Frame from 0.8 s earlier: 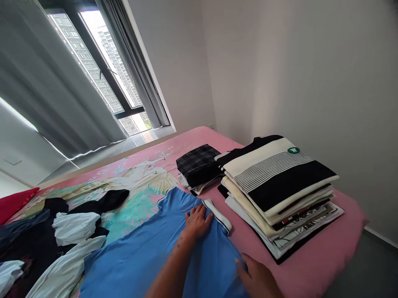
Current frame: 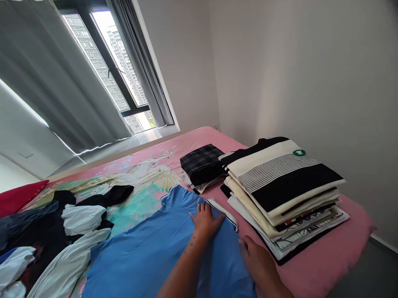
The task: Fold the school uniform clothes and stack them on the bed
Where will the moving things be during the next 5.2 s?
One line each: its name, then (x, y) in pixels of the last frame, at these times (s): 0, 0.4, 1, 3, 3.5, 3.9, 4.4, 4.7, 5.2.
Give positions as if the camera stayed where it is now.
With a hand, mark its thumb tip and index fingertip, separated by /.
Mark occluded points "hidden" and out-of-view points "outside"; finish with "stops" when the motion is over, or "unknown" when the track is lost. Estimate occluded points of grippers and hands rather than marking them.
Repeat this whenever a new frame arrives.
blue polo shirt with striped trim: (171, 252) (168, 264) (165, 287) outside outside outside outside outside outside
left hand: (223, 215)/(211, 204) (214, 242)/(205, 221) outside outside outside outside outside outside outside
right hand: (240, 238)/(240, 247) (240, 242)/(243, 254) (211, 249)/(212, 228) outside outside unknown

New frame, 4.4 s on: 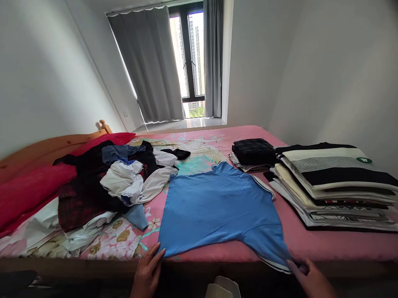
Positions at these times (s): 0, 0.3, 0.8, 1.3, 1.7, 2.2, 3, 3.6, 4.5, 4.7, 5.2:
blue polo shirt with striped trim: (216, 209) (216, 206) (212, 205) (216, 209) (216, 209) (216, 209) (218, 209) (208, 195) (212, 194) stops
left hand: (159, 261)/(165, 250) (169, 245)/(174, 233) (179, 239)/(174, 223) (155, 262)/(161, 247) (158, 259)/(165, 248) (159, 257)/(165, 248) (158, 253)/(164, 244) (168, 204)/(168, 208) (170, 214)/(168, 219) (168, 213)/(163, 223) (168, 216)/(162, 226)
right hand: (287, 257)/(292, 261) (244, 219)/(239, 213) (262, 217)/(265, 206) (296, 264)/(283, 242) (287, 254)/(274, 242) (286, 254)/(272, 239) (282, 249)/(273, 237) (250, 181)/(251, 186) (266, 206)/(265, 201) (263, 199)/(264, 202) (265, 200)/(271, 209)

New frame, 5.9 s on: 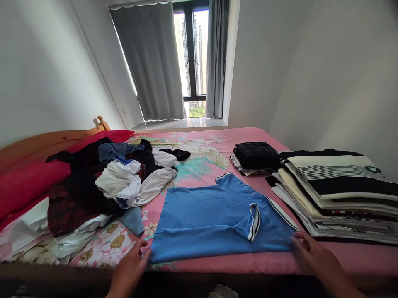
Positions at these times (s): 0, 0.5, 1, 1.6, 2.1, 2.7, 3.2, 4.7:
blue polo shirt with striped trim: (216, 222) (213, 218) (212, 216) (216, 216) (219, 210) (217, 208) (219, 208) (220, 205)
left hand: (150, 248)/(148, 246) (200, 255)/(199, 235) (176, 245)/(171, 230) (245, 229)/(253, 221) (241, 218)/(246, 213) (237, 207)/(237, 204) (236, 210)/(242, 202) (253, 192)/(251, 198)
right hand: (290, 238)/(292, 239) (270, 261)/(268, 237) (272, 251)/(273, 233) (272, 249)/(273, 232) (273, 249)/(274, 231) (275, 247)/(277, 229) (263, 225)/(256, 217) (267, 229)/(270, 216)

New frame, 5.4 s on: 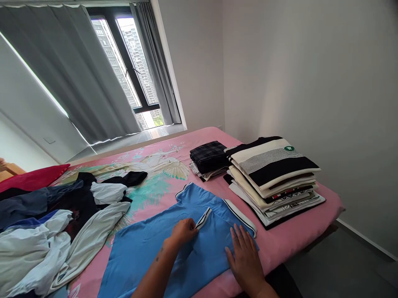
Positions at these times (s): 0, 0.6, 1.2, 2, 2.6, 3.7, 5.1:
blue polo shirt with striped trim: (177, 247) (175, 249) (176, 246) (175, 257) (179, 262) (171, 266) (177, 260)
left hand: (195, 231)/(194, 230) (208, 243)/(207, 225) (217, 233)/(215, 217) (215, 241)/(209, 220) outside/(148, 275) outside/(169, 274) unknown
right hand: (226, 247)/(230, 228) (216, 245)/(212, 227) (220, 241)/(218, 223) (217, 245)/(218, 226) (220, 251)/(220, 231) (209, 281)/(209, 249) (189, 245)/(199, 219)

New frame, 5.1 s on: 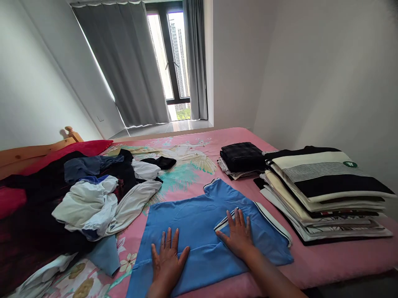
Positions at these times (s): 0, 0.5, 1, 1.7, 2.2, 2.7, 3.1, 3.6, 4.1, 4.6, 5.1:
blue polo shirt with striped trim: (205, 240) (203, 240) (205, 239) (197, 228) (196, 227) (198, 253) (204, 254) (203, 254) (203, 252) (204, 247) (206, 244)
right hand: (218, 231)/(228, 211) (218, 230)/(229, 210) (221, 225)/(229, 210) (220, 189)/(221, 182) (221, 185)/(217, 185) (251, 226)/(240, 218) (247, 223)/(240, 217) (244, 234)/(241, 232) (249, 238)/(240, 239) (256, 238)/(251, 238) (265, 242)/(260, 242)

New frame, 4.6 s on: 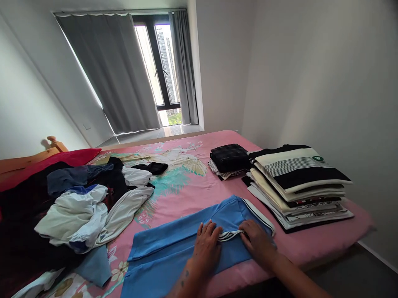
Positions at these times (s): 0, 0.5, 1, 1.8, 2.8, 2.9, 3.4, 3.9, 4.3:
blue polo shirt with striped trim: (196, 247) (197, 243) (198, 241) (197, 233) (199, 238) (199, 237) (196, 237) (197, 246) (198, 243)
left hand: (217, 245)/(224, 230) (226, 235)/(226, 237) (239, 235)/(244, 231) (222, 216)/(221, 210) (248, 242)/(250, 228) (236, 228)/(241, 221) (218, 223)/(214, 210) stops
right hand: (244, 232)/(239, 232) (252, 235)/(247, 235) (257, 220)/(254, 218) (228, 212)/(220, 204) (241, 198)/(238, 194) (240, 193)/(237, 191) (230, 207)/(232, 198) (238, 198)/(234, 195) (238, 198)/(234, 197)

